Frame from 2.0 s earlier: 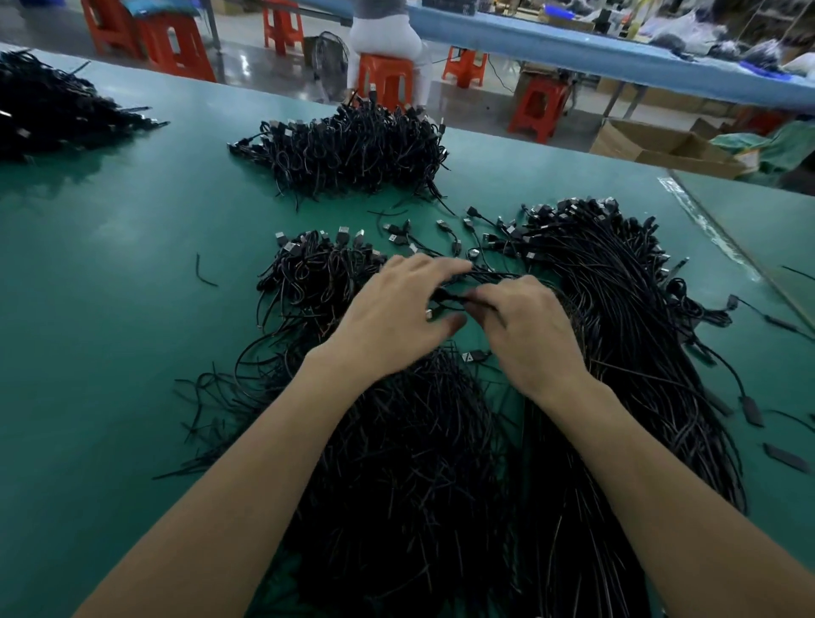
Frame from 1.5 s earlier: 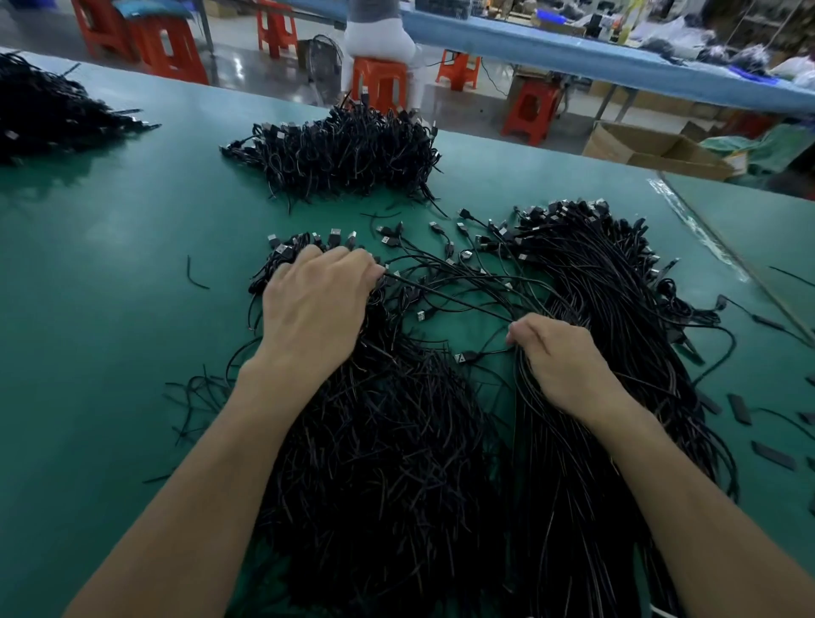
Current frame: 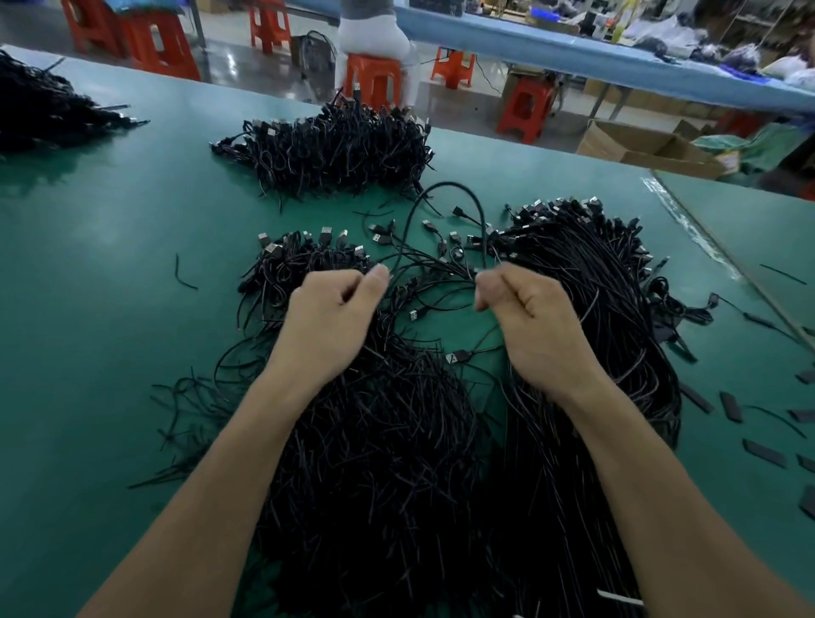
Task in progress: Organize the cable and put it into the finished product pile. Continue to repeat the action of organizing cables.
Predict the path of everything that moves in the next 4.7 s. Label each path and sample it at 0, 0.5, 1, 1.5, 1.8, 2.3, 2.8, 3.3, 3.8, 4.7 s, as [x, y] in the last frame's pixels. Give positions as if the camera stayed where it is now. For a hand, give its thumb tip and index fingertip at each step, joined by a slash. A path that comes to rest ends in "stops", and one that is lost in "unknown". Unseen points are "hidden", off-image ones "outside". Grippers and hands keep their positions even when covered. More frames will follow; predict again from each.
black USB cable: [446, 210] [379, 179] [412, 359] [423, 316] [383, 349] [404, 338] [396, 325] [364, 330] [412, 340] [411, 369]
left hand: [380, 266]/[351, 321] [376, 249]/[410, 286] [432, 332]/[398, 394] [428, 310]/[407, 387] [353, 234]/[397, 213] [420, 268]/[414, 376] [387, 260]/[421, 301] [345, 224]/[407, 245] [423, 279]/[428, 374] [429, 295]/[482, 337]
right hand: [478, 272]/[477, 312] [411, 187]/[393, 216] [431, 367]/[421, 245] [437, 284]/[432, 315] [394, 351]/[417, 393] [421, 289]/[428, 314] [407, 326]/[407, 361] [382, 352]/[382, 382] [417, 329]/[425, 341] [413, 322]/[434, 322]

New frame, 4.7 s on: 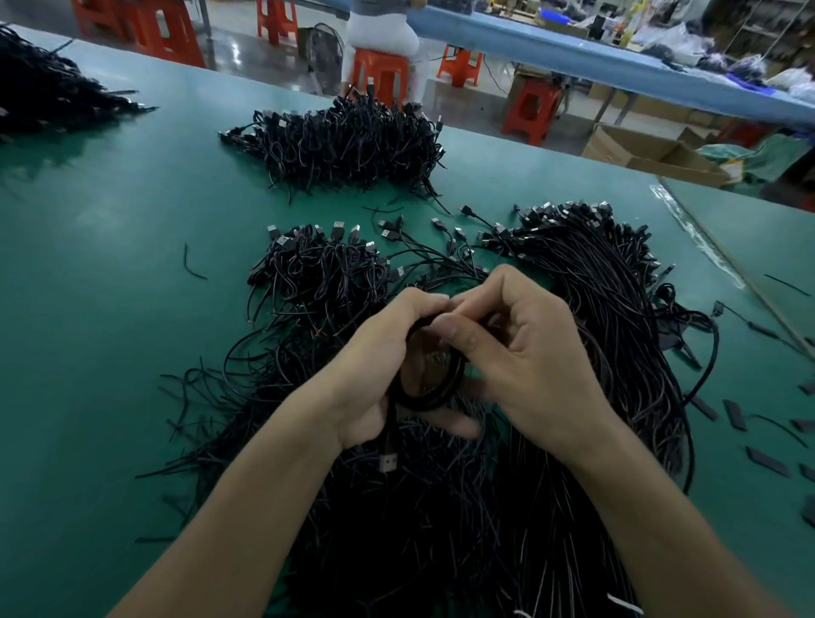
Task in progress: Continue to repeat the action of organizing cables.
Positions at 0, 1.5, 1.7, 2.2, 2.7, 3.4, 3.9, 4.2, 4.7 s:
black USB cable: [427, 367] [419, 320] [406, 318] [390, 297] [401, 391] [410, 407] [427, 378] [466, 298] [458, 298]
black twist tie: hidden [441, 275] [402, 290] [402, 320] hidden hidden hidden [466, 303] [457, 312]
left hand: [450, 293]/[503, 337] [419, 288]/[443, 333] [405, 279]/[450, 262] [370, 239]/[433, 308] [438, 340]/[436, 371] [490, 434]/[461, 420] [466, 372]/[478, 362] [467, 313]/[489, 291] [430, 286]/[463, 264]
right hand: [435, 320]/[457, 321] [458, 271]/[473, 270] [428, 297]/[426, 299] [413, 321]/[406, 324] [427, 355]/[414, 361] [436, 369]/[429, 372] [459, 338]/[457, 336] [473, 295]/[496, 287] [466, 315]/[484, 302]

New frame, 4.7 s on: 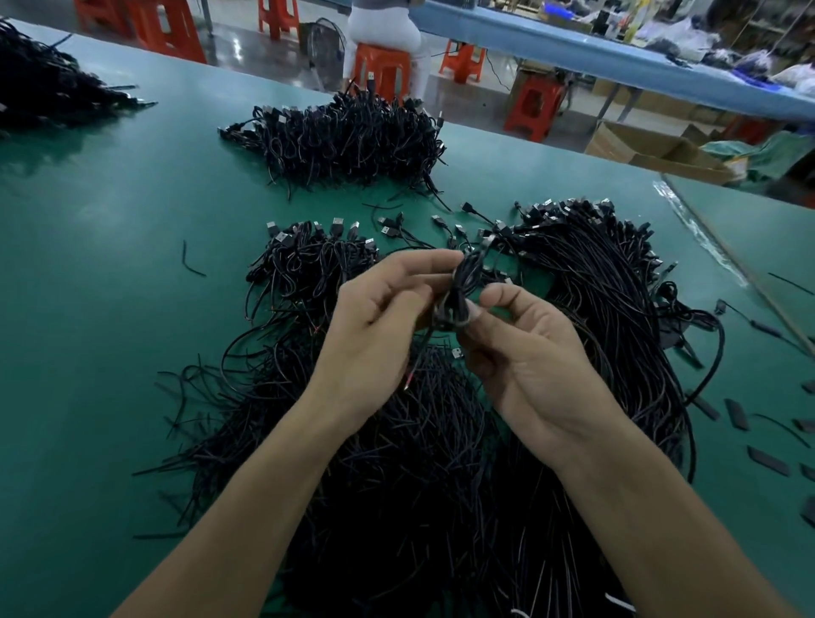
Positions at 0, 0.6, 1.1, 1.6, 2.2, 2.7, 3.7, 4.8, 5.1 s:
black USB cable: [456, 296] [477, 298] [453, 303] [460, 302] [461, 304] [379, 254] hidden hidden hidden
black USB cable: hidden hidden hidden hidden hidden hidden [457, 234] [406, 354] [426, 329]
black twist tie: [455, 310] [480, 308] [451, 313] [465, 317] [465, 318] hidden hidden hidden hidden
left hand: [428, 283]/[461, 261] [473, 332]/[482, 323] [430, 263]/[453, 322] [475, 319]/[435, 327] [470, 326]/[452, 261] [395, 271]/[385, 254] [384, 211]/[358, 248] [386, 218]/[428, 247] [432, 284]/[449, 324]
right hand: [464, 313]/[483, 300] [489, 291]/[532, 299] [453, 323]/[500, 324] [475, 298]/[515, 306] [468, 326]/[506, 330] [514, 335]/[522, 306] [567, 221]/[579, 274] [417, 351]/[423, 391] [434, 338]/[432, 363]

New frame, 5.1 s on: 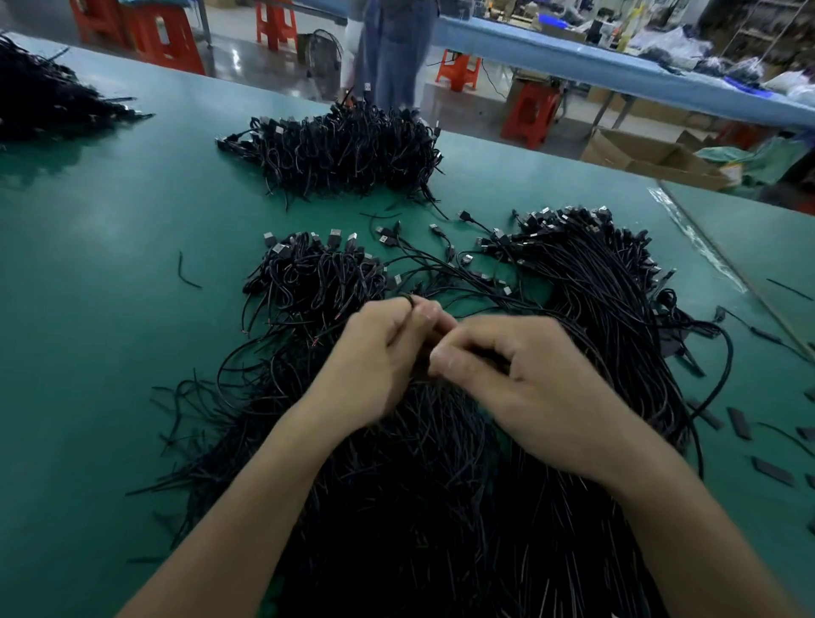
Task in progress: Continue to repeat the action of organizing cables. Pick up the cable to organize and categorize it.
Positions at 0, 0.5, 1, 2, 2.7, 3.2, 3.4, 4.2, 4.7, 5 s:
black USB cable: [424, 344] [392, 361] [426, 343] [442, 359] [435, 382] [418, 341] [388, 309] [370, 302] [408, 319] [404, 314]
black twist tie: hidden hidden hidden hidden hidden hidden hidden [487, 384] [412, 310] [414, 333]
left hand: [430, 297]/[448, 338] [407, 245]/[445, 285] [427, 288]/[440, 352] [468, 307]/[447, 411] [454, 314]/[493, 363] [431, 289]/[428, 365] [390, 267]/[378, 334] [370, 266]/[374, 335] [413, 275]/[463, 279] [402, 256]/[470, 284]
right hand: [433, 354]/[431, 380] [429, 335]/[429, 385] [450, 318]/[453, 348] [461, 339]/[473, 339] [446, 333]/[463, 340] [442, 373]/[462, 356] [447, 478]/[445, 453] [498, 404]/[504, 406] [424, 320]/[413, 328] [422, 329]/[407, 332]

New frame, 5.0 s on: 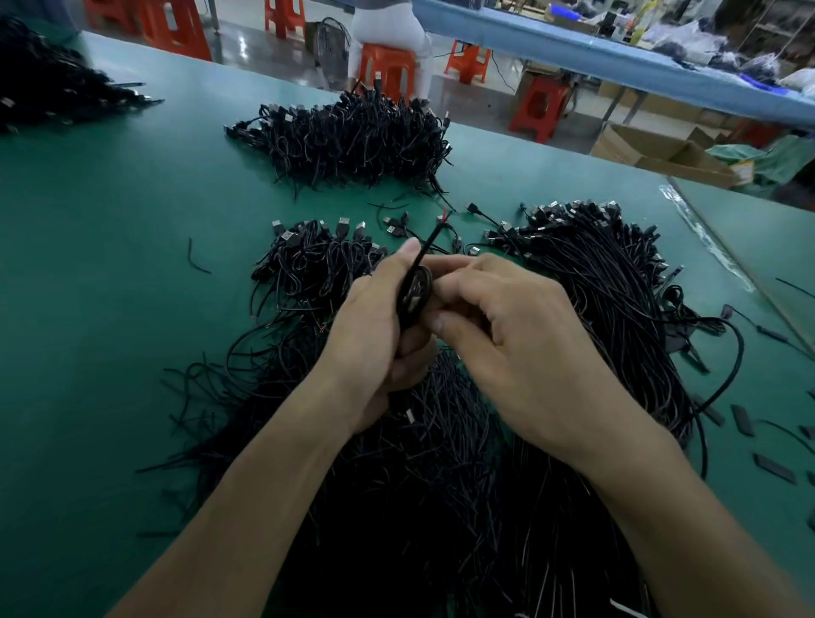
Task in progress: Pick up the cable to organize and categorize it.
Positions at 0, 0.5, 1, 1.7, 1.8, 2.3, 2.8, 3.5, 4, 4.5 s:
black USB cable: [414, 299] [426, 307] [414, 383] [446, 392] [446, 391] [429, 376] [474, 290] [467, 294] [503, 297] [462, 295]
black twist tie: [423, 319] [421, 327] hidden hidden hidden hidden [476, 294] [467, 306] [501, 297] [466, 303]
left hand: [413, 242]/[480, 271] [418, 262]/[420, 319] [436, 371]/[432, 385] [483, 431]/[440, 416] [481, 426]/[436, 411] [469, 368]/[461, 362] [471, 300]/[456, 278] [469, 275]/[452, 265] [482, 330]/[502, 326] [447, 263]/[482, 256]
right hand: [431, 314]/[416, 317] [425, 324]/[429, 342] [437, 357]/[435, 358] [434, 369]/[435, 378] [437, 367]/[435, 374] [463, 343]/[460, 338] [484, 291]/[504, 287] [463, 311]/[477, 304] [502, 280]/[526, 276] [465, 305]/[486, 299]

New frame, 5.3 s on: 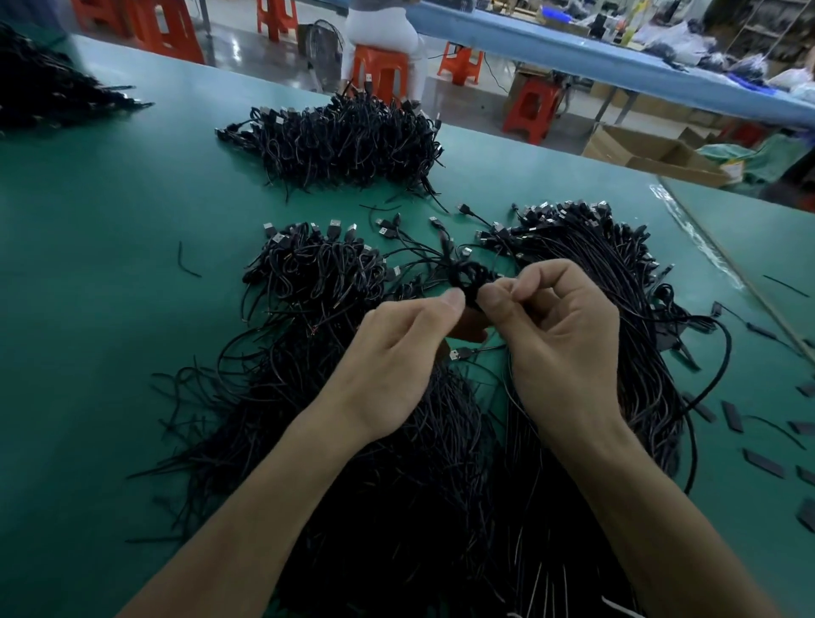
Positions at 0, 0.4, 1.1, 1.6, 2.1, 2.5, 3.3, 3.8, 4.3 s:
black USB cable: [469, 291] [452, 312] [357, 249] [376, 262] hidden hidden hidden hidden hidden
black USB cable: hidden hidden hidden hidden [409, 306] [441, 221] [464, 291] [400, 345] [451, 335]
black twist tie: [471, 298] [465, 321] hidden hidden hidden hidden hidden hidden hidden
left hand: [459, 289]/[470, 351] [472, 316]/[478, 299] [371, 256]/[355, 230] [395, 251]/[393, 249] [441, 319]/[455, 304] [384, 197]/[389, 231] [466, 276]/[442, 366] [389, 247]/[433, 248] [467, 271]/[500, 382]
right hand: [481, 289]/[509, 294] [459, 321]/[485, 330] [565, 356]/[582, 352] [559, 357]/[571, 369] [406, 320]/[407, 357] [541, 261]/[516, 266] [487, 260]/[470, 296] [416, 364]/[431, 399] [469, 290]/[470, 307]

